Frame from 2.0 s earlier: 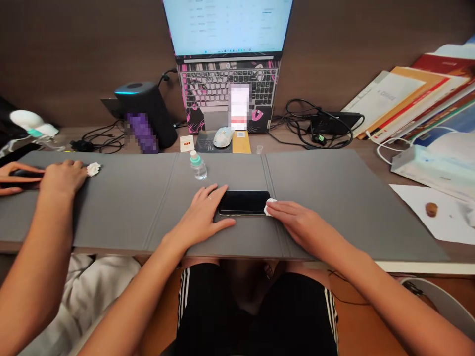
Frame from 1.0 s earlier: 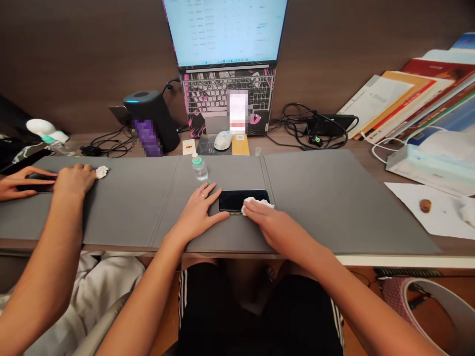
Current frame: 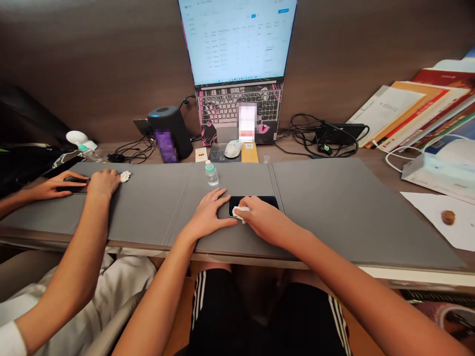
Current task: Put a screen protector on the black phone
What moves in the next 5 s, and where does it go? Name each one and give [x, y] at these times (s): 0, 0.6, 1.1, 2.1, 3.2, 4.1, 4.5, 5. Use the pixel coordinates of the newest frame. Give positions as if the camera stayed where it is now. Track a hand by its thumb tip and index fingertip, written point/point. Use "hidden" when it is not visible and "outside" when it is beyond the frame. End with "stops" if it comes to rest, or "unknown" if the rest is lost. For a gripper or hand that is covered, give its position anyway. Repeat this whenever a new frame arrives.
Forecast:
white cleaning wipe: [240, 213] [242, 215] [234, 211] [242, 212] [243, 205] [250, 199] [233, 198] [236, 210]
left hand: [235, 219]/[233, 196] [237, 224]/[233, 196] [238, 224]/[234, 196] [237, 222]/[235, 195] [235, 215]/[236, 196] [234, 214]/[235, 197] [232, 214]/[229, 187] [232, 217]/[231, 193]
right hand: [249, 216]/[239, 217] [256, 220]/[241, 220] [246, 219]/[235, 217] [252, 220]/[241, 217] [255, 210]/[242, 210] [247, 209]/[247, 198] [232, 209]/[231, 199] [239, 215]/[234, 214]

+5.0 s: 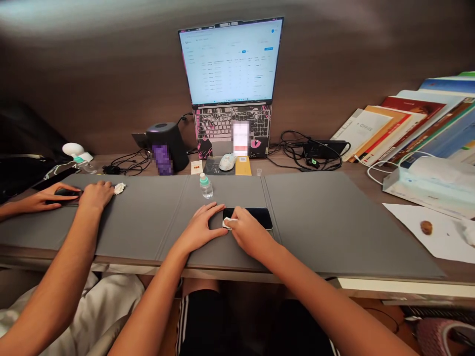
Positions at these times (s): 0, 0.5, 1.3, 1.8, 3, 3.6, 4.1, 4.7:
white cleaning wipe: [229, 222] [224, 212] [264, 215] [265, 213] [267, 216] [266, 213] [264, 210] [247, 209]
right hand: [231, 227]/[227, 226] [222, 222]/[222, 211] [270, 219]/[262, 220] [271, 217]/[266, 221] [274, 219]/[271, 226] [270, 213]/[271, 222] [267, 211]/[268, 219] [254, 210]/[251, 217]

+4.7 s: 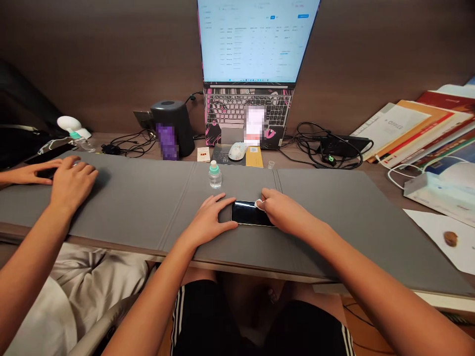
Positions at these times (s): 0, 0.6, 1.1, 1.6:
white cleaning wipe: [259, 204] [242, 202] [233, 203] [233, 216]
right hand: [266, 206]/[262, 212] [249, 205]/[245, 210] [235, 212]/[235, 207] [243, 222]/[233, 222]

